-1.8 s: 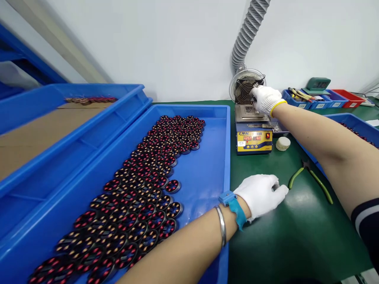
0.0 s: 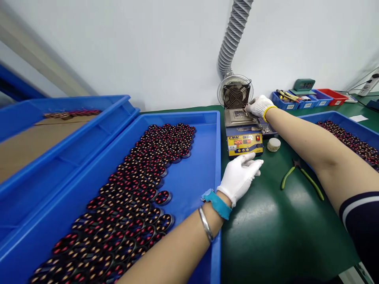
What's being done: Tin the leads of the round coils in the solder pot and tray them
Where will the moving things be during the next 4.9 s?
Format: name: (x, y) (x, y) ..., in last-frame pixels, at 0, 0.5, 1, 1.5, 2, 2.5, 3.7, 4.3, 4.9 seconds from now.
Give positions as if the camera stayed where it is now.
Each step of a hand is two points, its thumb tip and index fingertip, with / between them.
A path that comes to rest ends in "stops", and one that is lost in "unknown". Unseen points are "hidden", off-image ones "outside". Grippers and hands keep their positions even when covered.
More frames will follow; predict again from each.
round black coil with red and copper windings: (249, 107) (249, 106) (252, 102) (343, 142) hidden hidden hidden hidden hidden
round black coil with red windings: (163, 197) (163, 197) (163, 197) (163, 197) hidden hidden (266, 184) (269, 190) (271, 175)
left hand: (261, 161)/(256, 154) (264, 164)/(258, 157) (266, 167)/(260, 160) (271, 168)/(256, 158) (235, 163)/(225, 151) (178, 205)/(168, 190) (268, 184)/(266, 177) (270, 188)/(261, 166) (270, 186)/(270, 193)
right hand: (246, 108)/(249, 110) (246, 108)/(249, 110) (253, 102)/(254, 105) (340, 151)/(343, 150) (370, 153)/(378, 158) (268, 198)/(263, 192) (275, 197)/(264, 165) (276, 195)/(259, 179) (278, 180)/(266, 163)

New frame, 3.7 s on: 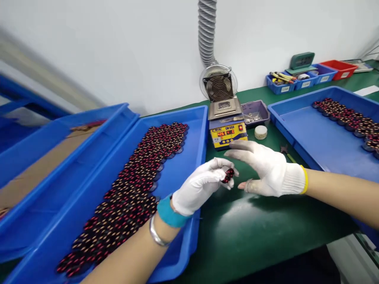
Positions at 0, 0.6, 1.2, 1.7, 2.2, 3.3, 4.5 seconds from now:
round black coil with red windings: (228, 175) (238, 180) (241, 165) (239, 162) (240, 159) (236, 99) (218, 88)
left hand: (229, 175)/(233, 168) (237, 178)/(239, 156) (240, 176)/(244, 183) (244, 174)/(241, 180) (229, 165)/(230, 169) (248, 184)/(246, 188) (233, 169)/(234, 157)
right hand: (240, 186)/(226, 157) (245, 184)/(229, 170) (251, 170)/(237, 154) (244, 165)/(238, 149) (241, 165)/(239, 147) (241, 104)/(238, 90) (221, 93)/(220, 83)

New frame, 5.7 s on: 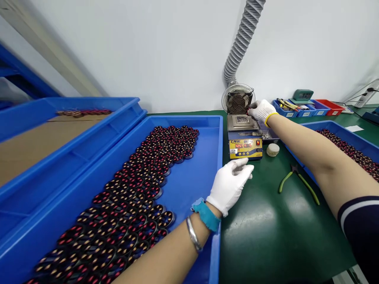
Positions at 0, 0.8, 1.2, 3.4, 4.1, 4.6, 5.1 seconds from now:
pile of round black coils: (135, 193) (135, 193) (135, 193) (152, 183) (155, 181) (159, 176) (165, 177)
left hand: (252, 167)/(249, 160) (255, 169)/(252, 163) (256, 169)/(252, 163) (192, 229)/(176, 210) (159, 255)/(146, 257) outside/(107, 262) (162, 236)/(136, 215)
right hand: (249, 113)/(250, 111) (248, 112)/(249, 110) (248, 115)/(250, 112) (270, 219)/(261, 212) (272, 214)/(260, 204) (272, 213)/(260, 201) (272, 215)/(262, 203)

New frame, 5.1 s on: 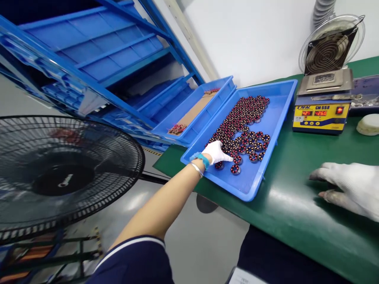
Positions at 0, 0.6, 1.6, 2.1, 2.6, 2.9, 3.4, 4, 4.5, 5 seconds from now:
round black coil with red and copper windings: hidden hidden hidden hidden hidden hidden (242, 157) (239, 155) (282, 150) (311, 144)
pile of round black coils: (239, 130) (239, 130) (243, 127) (244, 128) (245, 128) (245, 128) (246, 125) (243, 120) stops
left hand: (232, 161)/(223, 146) (224, 174)/(220, 148) (222, 153)/(213, 138) (250, 156)/(236, 135) (225, 158)/(219, 141) (244, 173)/(231, 140) (253, 153)/(237, 133) (244, 161)/(239, 159) (280, 144)/(283, 146) (313, 136)/(318, 134)

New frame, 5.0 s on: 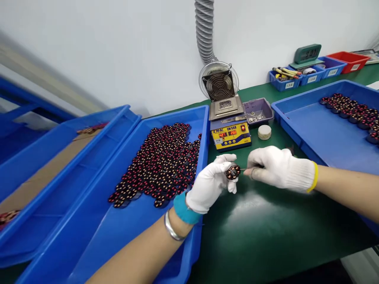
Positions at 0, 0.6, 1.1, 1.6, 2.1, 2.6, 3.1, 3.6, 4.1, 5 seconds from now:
round black coil with red and copper windings: (233, 172) (242, 168) (245, 159) (245, 157) (246, 155) (246, 154) (243, 155) (247, 152) (223, 83) (215, 82)
left hand: (230, 166)/(236, 159) (248, 184)/(246, 153) (229, 166)/(227, 179) (229, 163)/(227, 179) (212, 153)/(218, 163) (227, 160)/(229, 166) (220, 161)/(222, 160) (221, 158)/(226, 171) (251, 188)/(242, 192) (239, 161)/(239, 157)
right hand: (244, 171)/(253, 173) (252, 170)/(236, 151) (249, 163)/(241, 146) (244, 159)/(240, 145) (247, 159)/(244, 141) (247, 160)/(244, 140) (244, 160)/(239, 141) (247, 158)/(244, 139) (225, 90)/(221, 79) (215, 90)/(216, 81)

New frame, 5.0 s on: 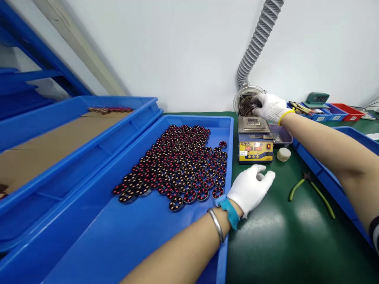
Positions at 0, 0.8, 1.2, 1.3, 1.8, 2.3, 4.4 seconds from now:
round black coil with red and copper windings: (255, 103) (254, 128) (259, 107) (259, 108) (259, 106) (276, 111) hidden
round black coil with red and copper windings: (176, 204) (176, 204) (176, 204) (176, 204) (176, 204) (176, 204) (199, 199)
left hand: (274, 174)/(267, 171) (258, 159)/(257, 159) (266, 165)/(265, 169) (267, 166)/(267, 170) (268, 167)/(268, 172) (272, 169)/(269, 173) (210, 203)/(204, 206)
right hand: (254, 109)/(254, 102) (256, 130)/(253, 126) (256, 114)/(257, 111) (256, 115)/(257, 112) (256, 113)/(257, 110) (277, 109)/(274, 109) unknown

